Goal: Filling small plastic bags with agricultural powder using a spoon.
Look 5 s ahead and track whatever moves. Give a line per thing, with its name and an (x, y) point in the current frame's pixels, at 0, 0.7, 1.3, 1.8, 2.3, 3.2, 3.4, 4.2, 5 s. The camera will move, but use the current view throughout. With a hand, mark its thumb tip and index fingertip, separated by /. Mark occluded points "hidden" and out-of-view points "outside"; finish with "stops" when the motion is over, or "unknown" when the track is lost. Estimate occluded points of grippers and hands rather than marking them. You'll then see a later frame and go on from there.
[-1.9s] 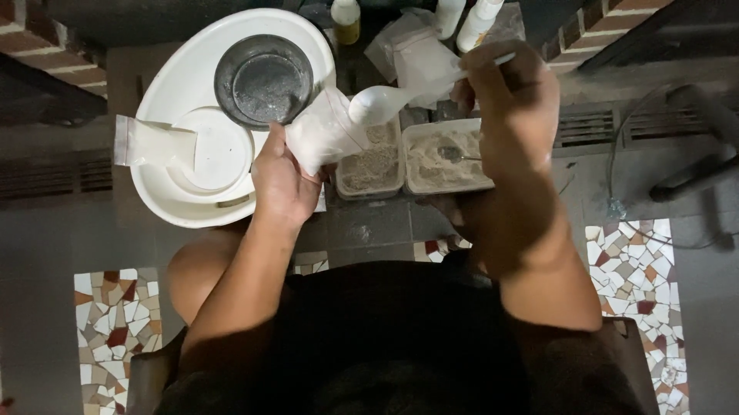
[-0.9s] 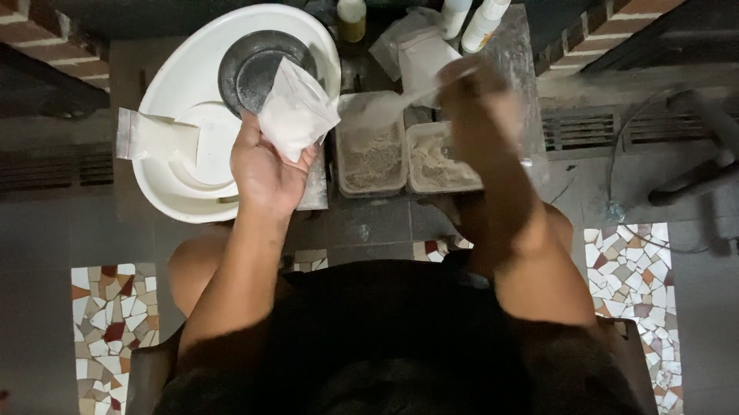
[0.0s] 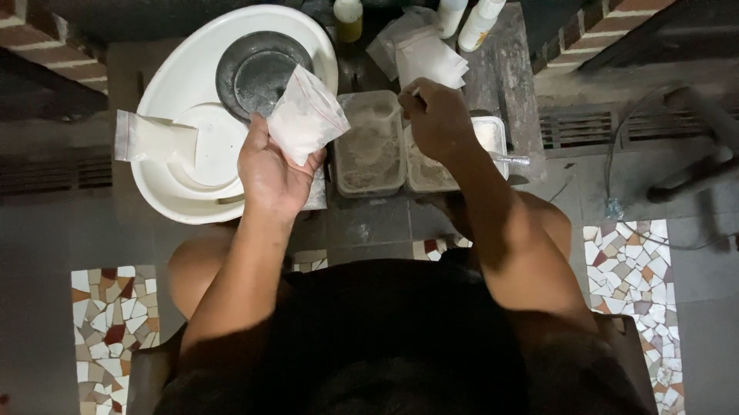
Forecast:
small zip bag of white powder: (307, 115) (320, 122) (336, 128) (305, 114) (304, 114) (305, 116) (306, 117) (325, 127) (333, 129)
white plastic spoon: (396, 108) (446, 71) (409, 95) (429, 71) (397, 95) (396, 100) (396, 102) (437, 71) (403, 97)
left hand: (255, 114)/(292, 103) (272, 114)/(301, 98) (286, 118)/(322, 109) (255, 115)/(294, 105) (255, 113)/(287, 103) (255, 113)/(288, 103) (255, 113)/(288, 105) (276, 118)/(308, 106) (282, 118)/(315, 108)
right hand: (403, 95)/(402, 108) (493, 55)/(478, 87) (433, 85)/(424, 90) (461, 62)/(458, 48) (405, 80)/(403, 89) (408, 83)/(403, 96) (404, 83)/(402, 95) (483, 42)/(480, 49) (431, 81)/(421, 90)

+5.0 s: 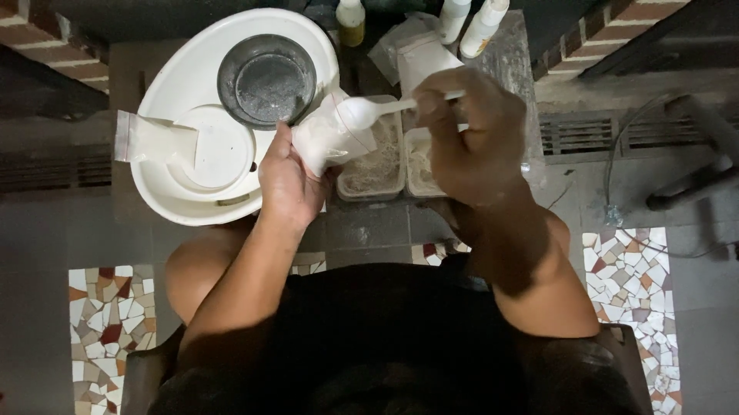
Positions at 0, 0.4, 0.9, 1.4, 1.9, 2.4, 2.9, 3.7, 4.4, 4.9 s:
small zip bag of white powder: (333, 133) (302, 117) (308, 119) (309, 120) (311, 122) (327, 130) (335, 133) (291, 113) (295, 115) (300, 116)
white plastic spoon: (403, 104) (404, 105) (400, 104) (400, 105) (409, 99) (447, 73) (425, 84) (414, 85) (395, 106) (396, 112)
left hand: (282, 122)/(315, 112) (254, 116)/(289, 107) (258, 117)/(291, 107) (257, 118)/(294, 106) (260, 118)/(294, 106) (279, 120)/(311, 107) (287, 122)/(326, 113) (246, 117)/(290, 101) (247, 115)/(283, 102) (251, 116)/(284, 104)
right hand: (430, 89)/(421, 97) (423, 82)/(421, 89) (410, 85)/(408, 96) (415, 92)/(408, 100) (428, 81)/(420, 88) (495, 43)/(487, 61) (462, 59)/(454, 69) (438, 77)/(435, 74) (408, 89)/(404, 102) (407, 93)/(404, 107)

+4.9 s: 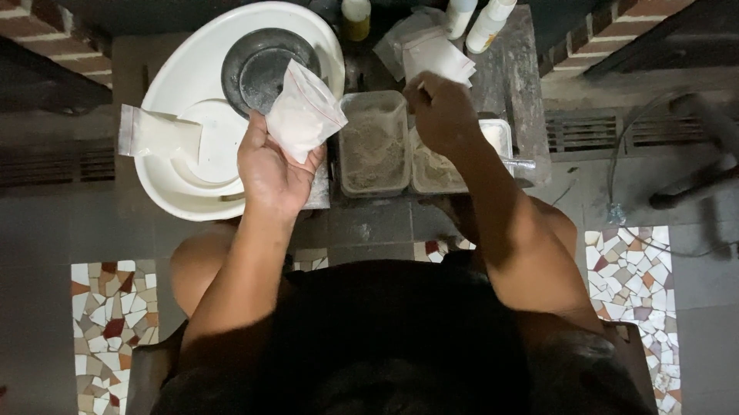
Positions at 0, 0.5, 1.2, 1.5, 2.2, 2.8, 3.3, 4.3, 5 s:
small zip bag of white powder: (305, 112) (315, 117) (338, 130) (338, 131) (319, 121) (320, 122) stops
white plastic spoon: (402, 108) (434, 83) (436, 81) (393, 114) (400, 107) (392, 108) (406, 103) (406, 112) (435, 91)
left hand: (256, 111)/(289, 100) (265, 114)/(301, 103) (293, 116)/(331, 104) (292, 116)/(332, 105) (268, 112)/(306, 111) (269, 115)/(301, 100) stops
right hand: (413, 89)/(410, 104) (464, 53)/(457, 63) (479, 48)/(470, 64) (418, 105)/(404, 102) (412, 95)/(408, 101) (400, 93)/(401, 99) (416, 84)/(415, 95) (413, 92)/(414, 111) (467, 56)/(453, 68)

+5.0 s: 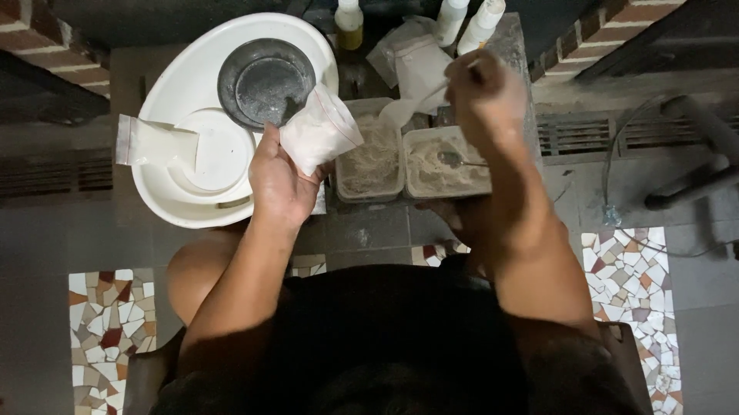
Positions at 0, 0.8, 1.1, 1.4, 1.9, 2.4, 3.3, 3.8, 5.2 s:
small zip bag of white powder: (320, 129) (334, 137) (335, 138) (324, 132) (317, 129) (328, 137) (357, 143) (359, 140) (351, 131)
white plastic spoon: (427, 96) (422, 92) (387, 119) (424, 94) (395, 112) (395, 112) (395, 112) (395, 112) hidden
left hand: (269, 124)/(298, 108) (285, 125)/(321, 115) (285, 126)/(323, 114) (277, 125)/(312, 110) (264, 117)/(299, 108) (277, 119)/(321, 113) (287, 128)/(297, 126) (282, 127)/(298, 124) (318, 123)/(331, 118)
right hand: (457, 62)/(444, 73) (457, 64)/(449, 78) (413, 109)/(403, 117) (476, 100)/(487, 133) (383, 107)/(401, 98) (349, 147)/(354, 135) (359, 149)/(372, 158) (364, 141)/(373, 136) (376, 124)/(385, 125)

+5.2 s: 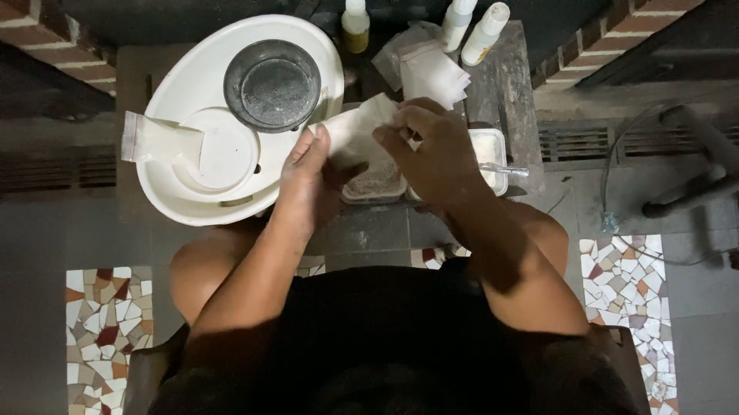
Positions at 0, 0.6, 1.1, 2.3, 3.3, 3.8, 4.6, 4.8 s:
small zip bag of white powder: (357, 131) (337, 119) (334, 118) (337, 120) (316, 117) (314, 116) (330, 129) (333, 134)
white plastic spoon: hidden (404, 114) (391, 118) (392, 116) (397, 116) (396, 119) (448, 85) (438, 90)
left hand: (325, 123)/(337, 119) (279, 120)/(306, 113) (277, 119)/(311, 112) (280, 117)/(317, 108) (265, 114)/(297, 106) (262, 113)/(293, 108) (276, 122)/(301, 125) (283, 127)/(305, 129)
right hand: (381, 126)/(391, 126) (395, 121)/(407, 99) (394, 102)/(402, 109) (404, 104)/(407, 109) (399, 113)/(403, 110) (392, 116)/(399, 120) (502, 52)/(496, 67) (489, 55)/(481, 71)

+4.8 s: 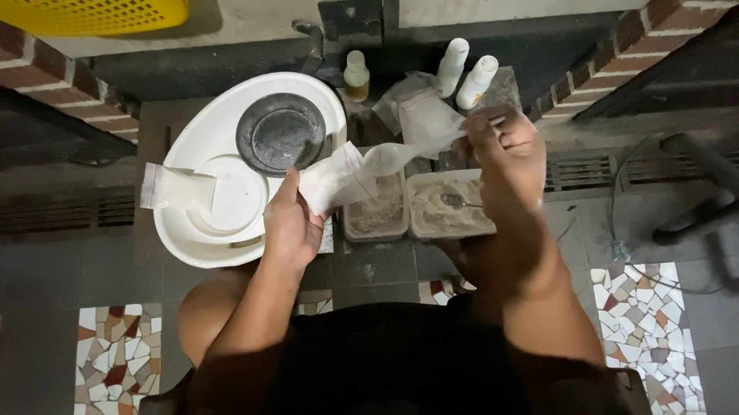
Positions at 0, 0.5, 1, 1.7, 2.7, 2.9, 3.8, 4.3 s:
small zip bag of white powder: (337, 180) (340, 180) (340, 175) (314, 171) stops
white plastic spoon: (432, 144) (414, 153) (396, 163) (429, 133) (375, 170) (381, 157) (394, 165) (391, 173)
left hand: (290, 176)/(311, 176) (293, 171)/(314, 166) (291, 170)/(320, 164) (260, 165)/(295, 158) (266, 167)/(295, 163) stops
right hand: (477, 114)/(471, 126) (452, 132)/(445, 137) (419, 149)/(418, 155) (474, 120)/(461, 127) (376, 167)/(375, 169) (387, 157)/(388, 159) (392, 168)/(401, 170) (387, 184)/(399, 192)

